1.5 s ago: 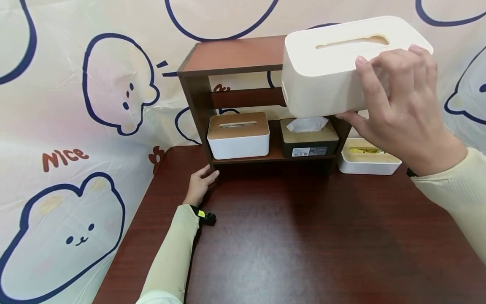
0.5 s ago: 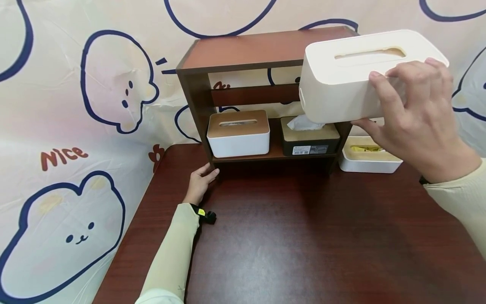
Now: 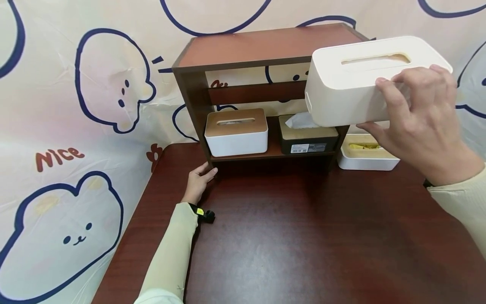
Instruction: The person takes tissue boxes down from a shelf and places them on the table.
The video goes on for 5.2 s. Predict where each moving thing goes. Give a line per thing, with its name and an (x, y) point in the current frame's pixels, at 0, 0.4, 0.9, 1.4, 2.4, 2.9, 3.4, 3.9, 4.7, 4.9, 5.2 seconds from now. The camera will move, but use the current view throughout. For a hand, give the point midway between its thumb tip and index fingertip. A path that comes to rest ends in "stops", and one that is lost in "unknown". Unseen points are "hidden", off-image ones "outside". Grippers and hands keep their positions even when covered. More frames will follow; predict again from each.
cream white tissue box: (375, 79) (384, 87) (394, 93) (401, 100) (408, 115) (409, 122) (408, 130) (408, 137) (403, 150) (401, 154) (399, 159)
right hand: (366, 101) (376, 108) (384, 114) (393, 120) (401, 133) (404, 141) (404, 146) (405, 155) (399, 166) (398, 169) (397, 176)

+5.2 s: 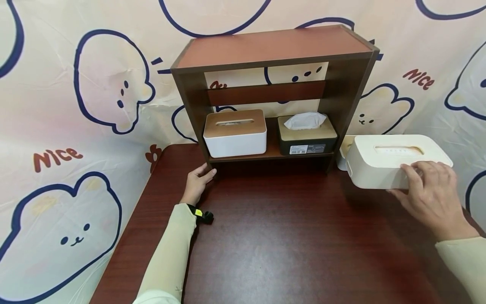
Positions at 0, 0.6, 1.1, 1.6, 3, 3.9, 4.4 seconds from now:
cream white tissue box: (398, 160) (396, 170) (393, 173) (390, 182) (390, 190) (389, 193) (390, 194)
right hand: (395, 177) (394, 186) (392, 189) (389, 195) (390, 204) (389, 207) (387, 209)

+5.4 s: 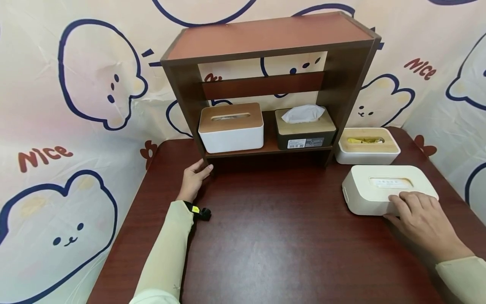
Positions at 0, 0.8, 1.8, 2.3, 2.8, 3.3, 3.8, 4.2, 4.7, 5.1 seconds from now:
right hand: (386, 205) (376, 204) (374, 201) (377, 192) (375, 173) (372, 146) (372, 131) (368, 125) (370, 114) (369, 108)

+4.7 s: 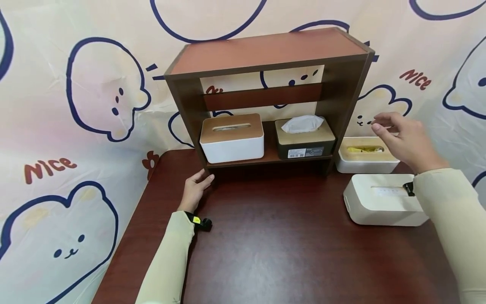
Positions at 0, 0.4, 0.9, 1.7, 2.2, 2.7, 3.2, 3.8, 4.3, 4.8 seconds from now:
right hand: (368, 123) (367, 116) (358, 113) (350, 108) (344, 110) (340, 109) (338, 116) (335, 121) stops

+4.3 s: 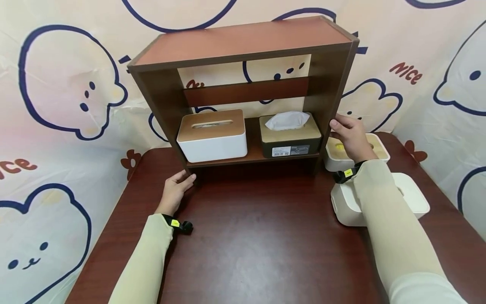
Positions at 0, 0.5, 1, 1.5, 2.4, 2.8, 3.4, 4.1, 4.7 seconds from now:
left hand: (188, 172) (190, 174) (192, 190) (217, 179) (248, 171) (261, 164) (272, 156) (279, 149) (278, 146)

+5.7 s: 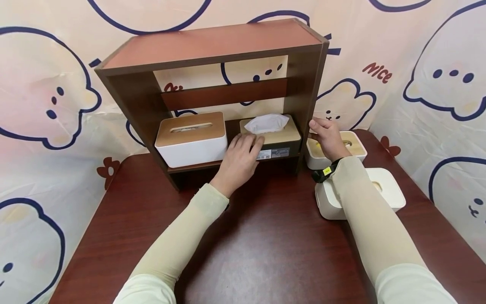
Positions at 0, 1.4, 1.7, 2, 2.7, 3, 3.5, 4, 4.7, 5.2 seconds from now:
dark green tissue box with wooden lid: (270, 138) (269, 141) (269, 142) (268, 145) (271, 152) (271, 156) (272, 161) (272, 164) (271, 170) (270, 175)
left hand: (255, 148) (255, 152) (254, 154) (253, 157) (254, 165) (254, 168) (253, 174) (252, 179) (251, 185) (250, 190)

